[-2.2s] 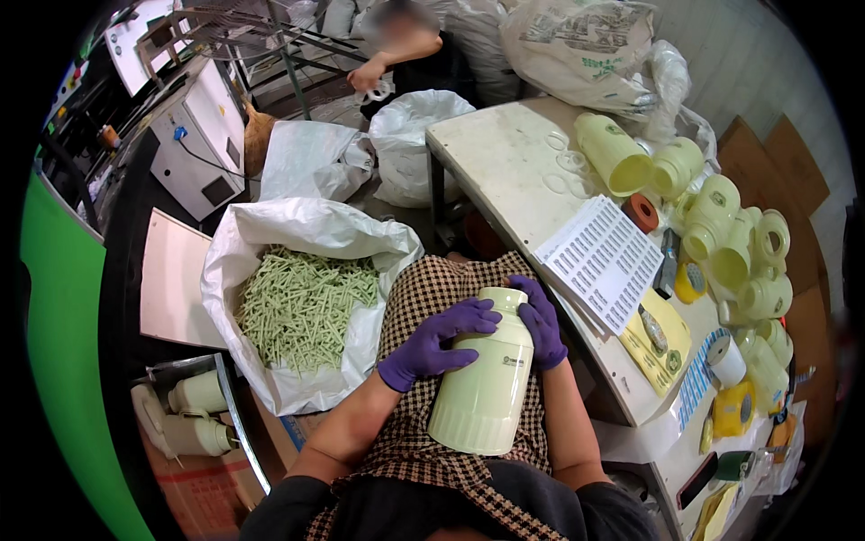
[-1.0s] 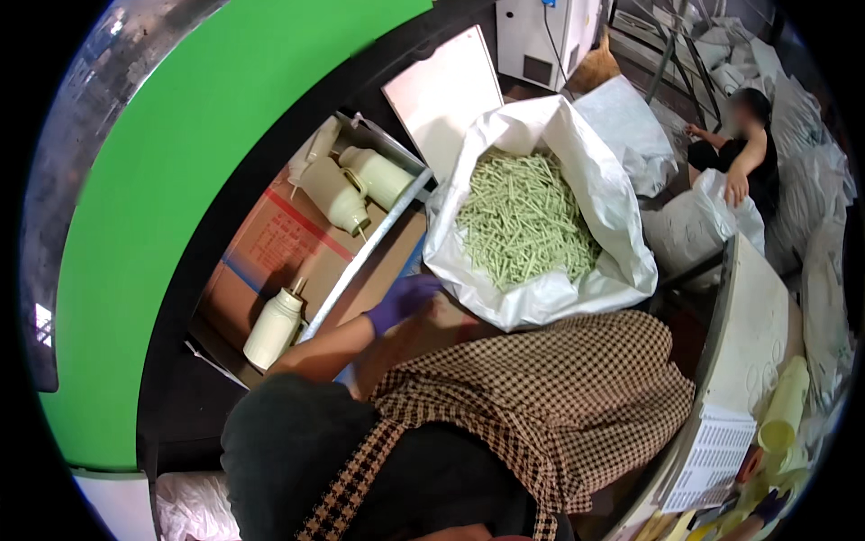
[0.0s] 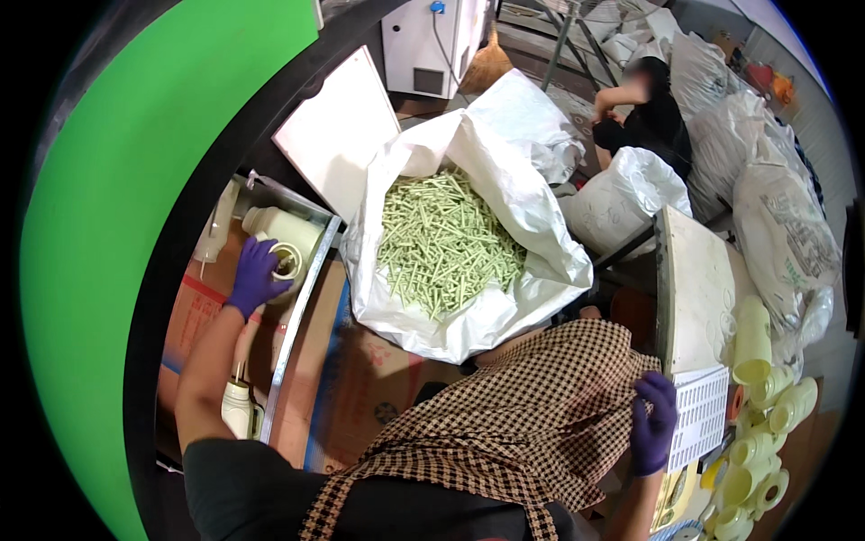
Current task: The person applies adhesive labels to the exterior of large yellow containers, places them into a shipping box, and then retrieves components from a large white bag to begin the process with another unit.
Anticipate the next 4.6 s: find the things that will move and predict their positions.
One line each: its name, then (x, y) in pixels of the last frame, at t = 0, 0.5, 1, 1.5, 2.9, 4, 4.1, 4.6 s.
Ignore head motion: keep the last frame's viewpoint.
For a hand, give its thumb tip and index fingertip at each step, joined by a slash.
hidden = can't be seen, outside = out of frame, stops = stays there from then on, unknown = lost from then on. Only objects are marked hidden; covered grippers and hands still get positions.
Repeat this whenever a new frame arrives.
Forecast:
pale yellow plastic jug: (277, 266) (516, 371) (524, 353) (533, 312) (546, 343) (589, 407) stops
left hand: (286, 282)/(278, 263) (495, 403)/(514, 342) (522, 423)/(553, 397) (504, 339)/(518, 273) (535, 406)/(579, 342) (497, 463)/(537, 475) (506, 465)/(536, 480) (519, 454)/(526, 487)
right hand: (636, 403)/(637, 387) (497, 424)/(522, 401) (500, 409)/(507, 389) (707, 334)/(706, 328) (543, 390)/(542, 381) outside outside (650, 514)/(653, 517)

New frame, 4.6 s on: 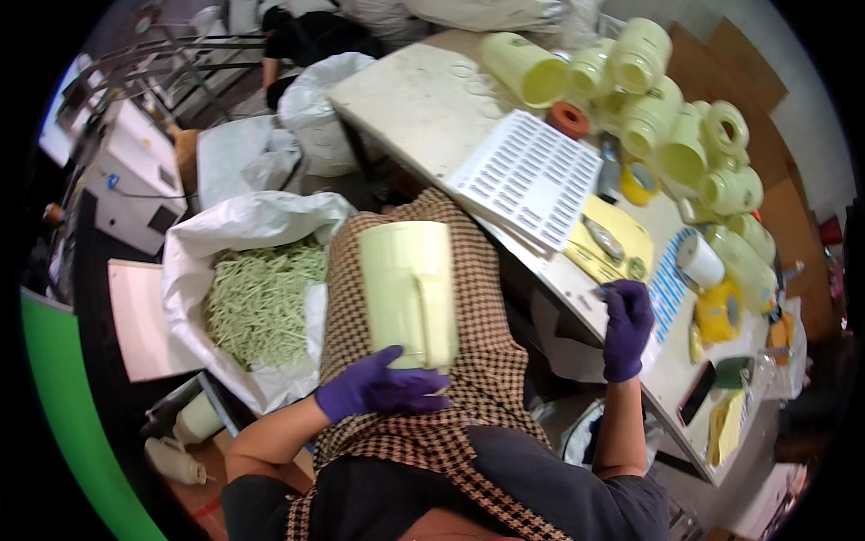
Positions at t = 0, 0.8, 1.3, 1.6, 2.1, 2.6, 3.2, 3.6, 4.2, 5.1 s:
pale yellow plastic jug: (409, 300) (407, 301) (426, 328) (418, 322) (414, 312) (414, 312) (414, 312) (414, 312) (410, 325) (408, 306)
small knife with wrapped handle: (603, 239) (603, 239) (597, 230) (610, 208) stops
round green sticker: (637, 269) (637, 269) (629, 269) (624, 268) (618, 268) (557, 286) (425, 319) (432, 317) hidden hidden
small blue sticker: (607, 287) (413, 243) hidden hidden hidden hidden hidden hidden hidden hidden
left hand: (412, 384)/(447, 400) (401, 393)/(432, 398) (372, 257)/(405, 232) (381, 248)/(403, 229) (400, 206)/(424, 172) (584, 228)/(600, 214) (347, 226)/(348, 169) (350, 242)/(347, 201) (423, 211)/(400, 222) (439, 406)/(434, 407)
right hand: (601, 295)/(607, 294) (435, 235)/(459, 187) (605, 242)/(616, 227) (613, 249)/(624, 233) (612, 243)/(618, 236) (632, 261)/(634, 258) (432, 299)/(430, 294) (437, 309)/(440, 284) (442, 404)/(441, 330) (452, 358)/(440, 320)

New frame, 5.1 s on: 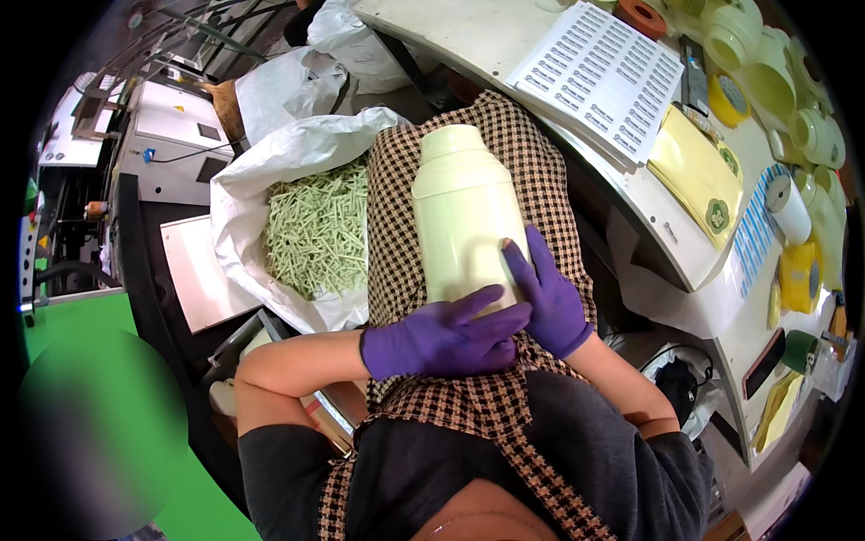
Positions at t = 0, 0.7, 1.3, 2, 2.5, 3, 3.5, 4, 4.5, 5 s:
pale yellow plastic jug: (469, 223) (469, 221) (479, 239) (480, 238) (480, 238) (480, 238) (480, 238) (466, 255) (459, 258) (546, 278)
small knife with wrapped handle: (701, 124) (701, 124) (696, 120) (672, 112) (647, 130) (643, 131) hidden hidden hidden (709, 132)
left hand: (498, 343)/(492, 344) (485, 337)/(491, 338) (509, 227)/(536, 194) (599, 145)/(620, 115) (605, 146)/(621, 123) (603, 146)/(622, 125) (601, 129)/(617, 109) (442, 177)/(442, 128) (471, 235)/(450, 135) (586, 290)/(631, 186)
right hand: (518, 285)/(503, 242) (521, 284)/(506, 239) (702, 137)/(699, 116) (665, 114)/(668, 88) (640, 97)/(641, 89) (642, 98)/(644, 100) (686, 72)/(681, 63) (510, 250)/(483, 233) (529, 247)/(489, 225) (633, 203)/(632, 141)

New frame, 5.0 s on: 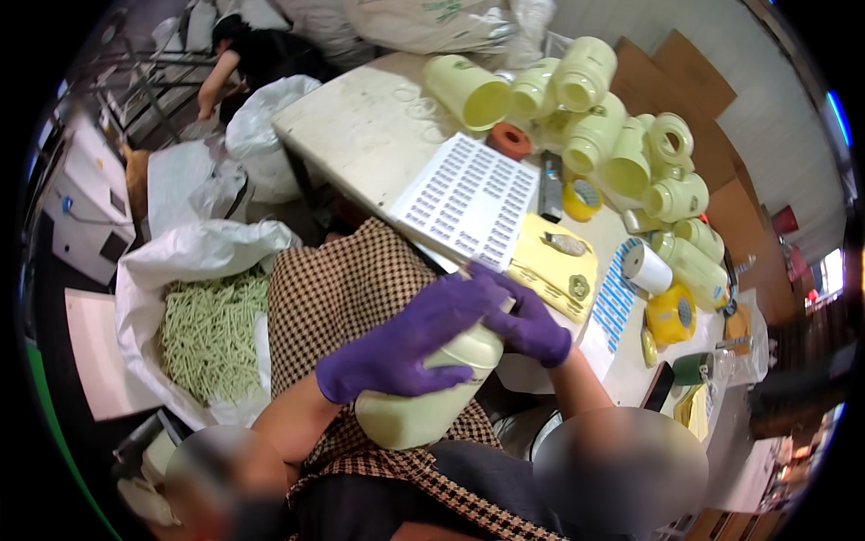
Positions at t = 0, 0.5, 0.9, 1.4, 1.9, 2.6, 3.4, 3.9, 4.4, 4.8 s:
pale yellow plastic jug: (432, 372) (724, 226) hidden hidden hidden (722, 250) stops
pale yellow plastic jug: hidden hidden outside outside (153, 513) (207, 400) (204, 366) (188, 383) (207, 404) (215, 391)
translucent white ring: hidden hidden hidden hidden hidden hidden hidden hidden (303, 366) (264, 382)
left hand: (465, 377)/(491, 296) (307, 339)/(306, 308) (244, 435)/(241, 425) outside (207, 497)/(166, 507) (287, 399)/(211, 352) (261, 366)/(207, 336) (257, 387)/(194, 363) (274, 399)/(180, 375) (281, 392)/(187, 359)
right hand: (497, 306)/(494, 257) (715, 254)/(707, 238) (527, 242)/(533, 216) (427, 265)/(416, 255) (319, 366)/(300, 354) (269, 368)/(242, 358) (299, 383)/(257, 353) (451, 128)/(453, 126) (324, 365)/(311, 353) (286, 401)/(252, 389)

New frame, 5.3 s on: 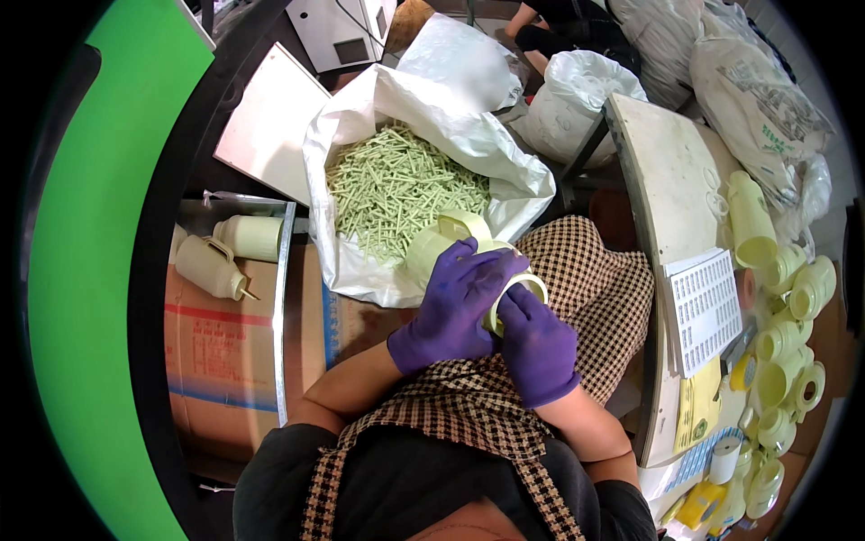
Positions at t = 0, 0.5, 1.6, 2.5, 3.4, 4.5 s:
pale yellow plastic jug: (470, 268) (485, 273) (558, 313) (577, 319) (582, 336) (582, 336)
round green sticker: (701, 429) (701, 429) (701, 429) (701, 429) (686, 431) (616, 350)
small blue sticker: hidden hidden (677, 461) (643, 261) hidden hidden
left hand: (509, 327)/(518, 254) (519, 327)/(525, 271) (513, 384)/(526, 416) (514, 385)/(562, 367) (693, 358)/(722, 362) (595, 227)/(605, 210)
right hand: (506, 320)/(503, 298) (498, 342)/(499, 322) (673, 458)/(676, 460) (653, 327)/(670, 320) (686, 424)/(693, 421) (624, 336)/(621, 329)

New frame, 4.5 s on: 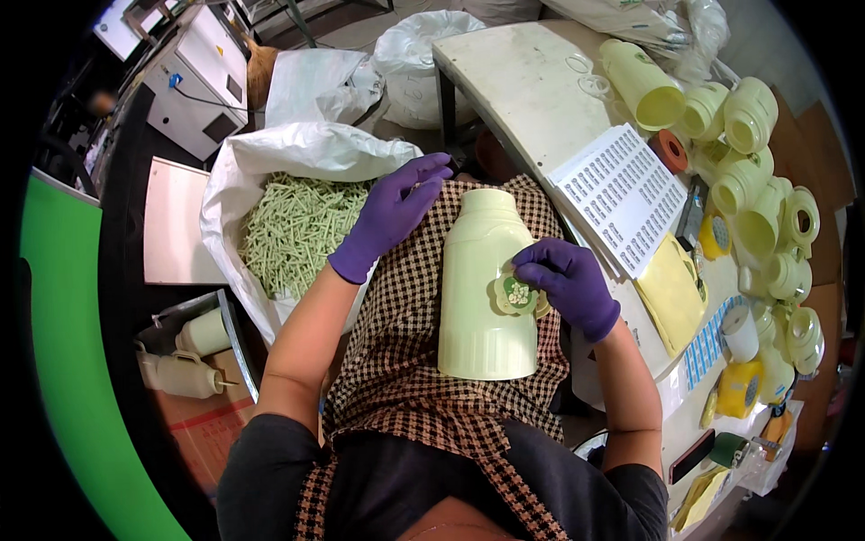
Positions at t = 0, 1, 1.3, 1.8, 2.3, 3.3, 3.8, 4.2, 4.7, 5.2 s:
pale yellow plastic jug: (488, 287) (460, 287) (484, 289) (471, 284) (472, 287) (497, 297) stops
small knife with wrapped handle: (701, 266) (701, 266) (701, 266) (701, 266) (701, 266) (696, 275) (716, 267) (580, 363) (597, 306) (607, 256)
left hand: (436, 182)/(445, 159) (466, 309)/(479, 252) (517, 330)/(544, 294) (460, 395)/(469, 391) (436, 389)/(450, 388) (457, 273)/(471, 254) (477, 313)/(496, 296) (531, 339)/(564, 313) (564, 293)/(578, 277) (574, 243)/(589, 239)
right hand: (520, 272)/(515, 266) (486, 342)/(517, 299) (505, 343)/(517, 309) (503, 342)/(504, 307) (507, 347)/(499, 311) (704, 267)/(713, 256) (710, 273)/(716, 258) (547, 358)/(569, 333) (592, 318)/(613, 276) (615, 262)/(618, 250)

